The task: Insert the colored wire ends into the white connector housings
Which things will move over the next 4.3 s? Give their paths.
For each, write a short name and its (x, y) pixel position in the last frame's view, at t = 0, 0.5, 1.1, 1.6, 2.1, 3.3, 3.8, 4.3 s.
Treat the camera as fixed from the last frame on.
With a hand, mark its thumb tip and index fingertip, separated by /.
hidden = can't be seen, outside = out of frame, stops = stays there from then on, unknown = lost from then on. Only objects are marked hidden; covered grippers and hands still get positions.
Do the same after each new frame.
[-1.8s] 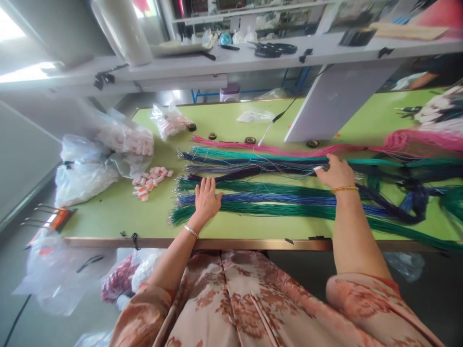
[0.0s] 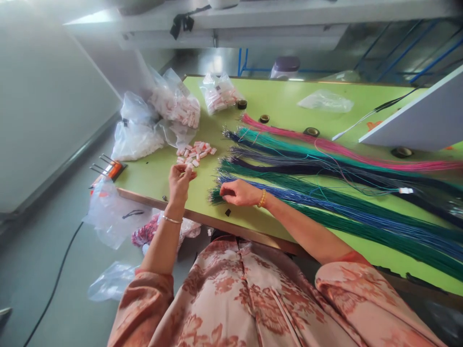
white connector housing: (189, 170) (210, 184) (222, 190) (225, 190) (228, 199) (232, 200) (236, 198) (232, 194)
dark green wire: (226, 197) (222, 192) (231, 196) (232, 194) (236, 202) (252, 205) (253, 205) hidden
dark green wire: hidden hidden hidden hidden hidden hidden (221, 174) (239, 195)
left hand: (190, 167)/(186, 167) (211, 185)/(210, 180) (223, 191)/(224, 184) (229, 192)/(226, 187) (233, 200)/(230, 197) (236, 199)/(234, 196) (239, 200)/(237, 195) (234, 198)/(232, 191)
right hand: (226, 200)/(223, 198) (223, 194)/(225, 195) (231, 194)/(235, 199) (231, 195)/(235, 201) (236, 205)/(236, 210) (254, 176)/(252, 176) (226, 177)/(227, 178) (240, 198)/(242, 198)

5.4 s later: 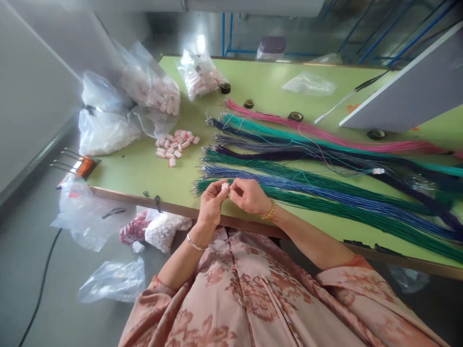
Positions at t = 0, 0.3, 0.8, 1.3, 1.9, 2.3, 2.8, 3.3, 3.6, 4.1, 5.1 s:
white connector housing: (225, 187) (227, 187) (223, 185) (222, 186) (222, 186) (218, 182) (221, 183) (225, 186) (225, 183) (229, 177) (228, 182)
dark green wire: hidden hidden hidden (231, 159) (196, 164) (223, 179) (228, 185) (230, 186) (231, 184) hidden hidden
dark navy wire: hidden hidden hidden hidden hidden hidden hidden hidden hidden (250, 151) (225, 143)
left hand: (228, 187)/(225, 183) (231, 187)/(227, 183) (227, 184)/(224, 181) (226, 186)/(224, 182) (226, 186)/(223, 181) (222, 185)/(219, 180) (224, 185)/(220, 179) (227, 186)/(223, 182) (229, 182)/(225, 179) (234, 178)/(231, 175) (232, 182)/(229, 177)
right hand: (231, 192)/(234, 196) (234, 193)/(235, 197) (230, 163)/(229, 163) (236, 161)/(236, 162) (200, 165)/(200, 165) (223, 182)/(225, 182) (230, 187)/(234, 190) (228, 188)/(233, 192) (231, 187)/(234, 192) (248, 156)/(248, 159) (228, 146)/(227, 146)

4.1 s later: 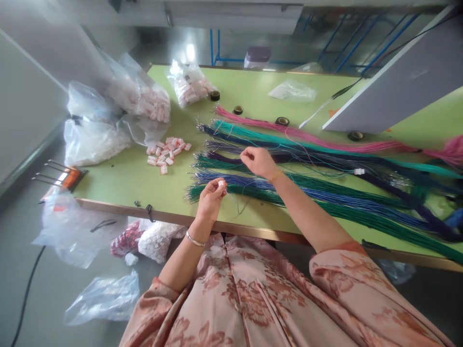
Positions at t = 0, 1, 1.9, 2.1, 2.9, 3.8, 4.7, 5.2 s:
dark navy wire: (241, 157) (216, 150) (227, 182) (229, 183) (232, 186) (231, 186) hidden hidden
right hand: (239, 162)/(239, 165) (219, 153)/(218, 153) (228, 186)/(226, 182) (229, 188)/(232, 185) (235, 190)/(236, 191) (233, 189)/(234, 191) (226, 152)/(224, 154) (233, 149)/(232, 150)

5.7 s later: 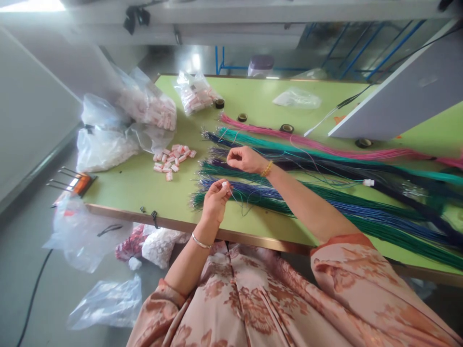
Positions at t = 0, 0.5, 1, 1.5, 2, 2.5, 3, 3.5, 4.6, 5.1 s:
white connector housing: (225, 185) (227, 179) (229, 179) (229, 180) (229, 180) (230, 173) stops
gray wire: (227, 162) (235, 178) (235, 179) (234, 180) (235, 180) (235, 171) hidden hidden hidden hidden
gray wire: hidden hidden hidden hidden hidden hidden hidden (237, 147) (225, 159) (235, 173)
left hand: (229, 184)/(226, 182) (231, 178)/(228, 176) (232, 179)/(229, 177) (232, 179)/(229, 177) (234, 178)/(230, 177) (236, 172)/(231, 171) (232, 172)/(228, 171) stops
right hand: (229, 163)/(230, 164) (236, 181)/(237, 180) (237, 182)/(237, 182) (238, 182)/(238, 183) (237, 182)/(237, 183) (239, 170)/(238, 172) (241, 148)/(240, 151) (239, 151)/(239, 151) (226, 160)/(227, 161) (237, 173)/(239, 176)

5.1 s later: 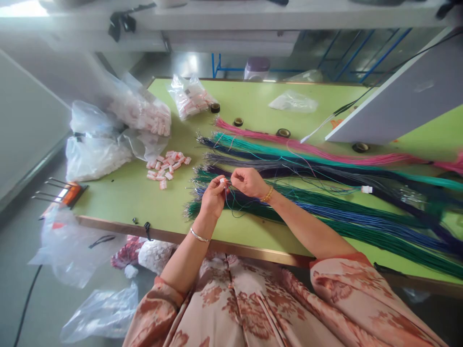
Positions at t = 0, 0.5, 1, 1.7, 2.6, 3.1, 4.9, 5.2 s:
white connector housing: (223, 181) (224, 181) (225, 183) (225, 182) (224, 177) (228, 177) (229, 175) (229, 173)
dark blue wire: hidden hidden hidden (232, 146) (231, 172) (235, 176) hidden hidden
left hand: (228, 181)/(223, 178) (229, 182)/(223, 179) (230, 183)/(225, 180) (230, 181)/(226, 179) (229, 178)/(224, 174) (233, 177)/(227, 173) (233, 174)/(229, 171) (234, 173)/(230, 170)
right hand: (233, 182)/(235, 185) (231, 181)/(233, 185) (230, 184)/(231, 187) (235, 148)/(233, 148) (232, 173)/(233, 174) (236, 178)/(238, 178) (292, 64)/(284, 76) (261, 113)/(262, 116)

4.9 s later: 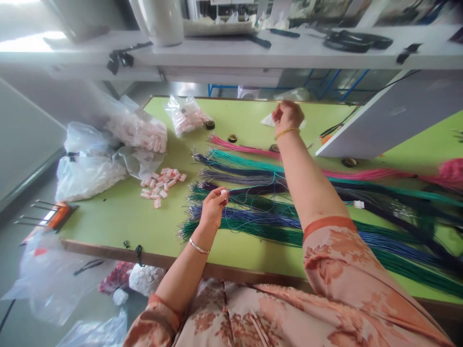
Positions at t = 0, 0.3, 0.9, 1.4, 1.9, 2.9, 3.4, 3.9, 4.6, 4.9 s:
white connector housing: (224, 193) (225, 192) (230, 192) (232, 193) (235, 195) (327, 177) (395, 181) (387, 186) (378, 196) (378, 196)
teal wire: (274, 159) (272, 164) (236, 190) (236, 192) (236, 195) hidden hidden hidden hidden hidden
left hand: (228, 192)/(224, 189) (230, 191)/(226, 188) (233, 191)/(229, 188) (236, 191)/(231, 189) (238, 193)/(233, 191) (253, 180)/(251, 166) (256, 186)/(250, 173) (251, 184)/(246, 169) (214, 247)/(222, 231) (210, 241)/(214, 226)
right hand: (280, 90)/(273, 99) (254, 135)/(254, 137) (238, 192)/(238, 193) (237, 192)/(238, 194) (237, 192)/(238, 195) (305, 180)/(305, 170) (369, 178)/(383, 183) (370, 187)/(371, 187) (241, 232)/(237, 229) (228, 235)/(226, 224)

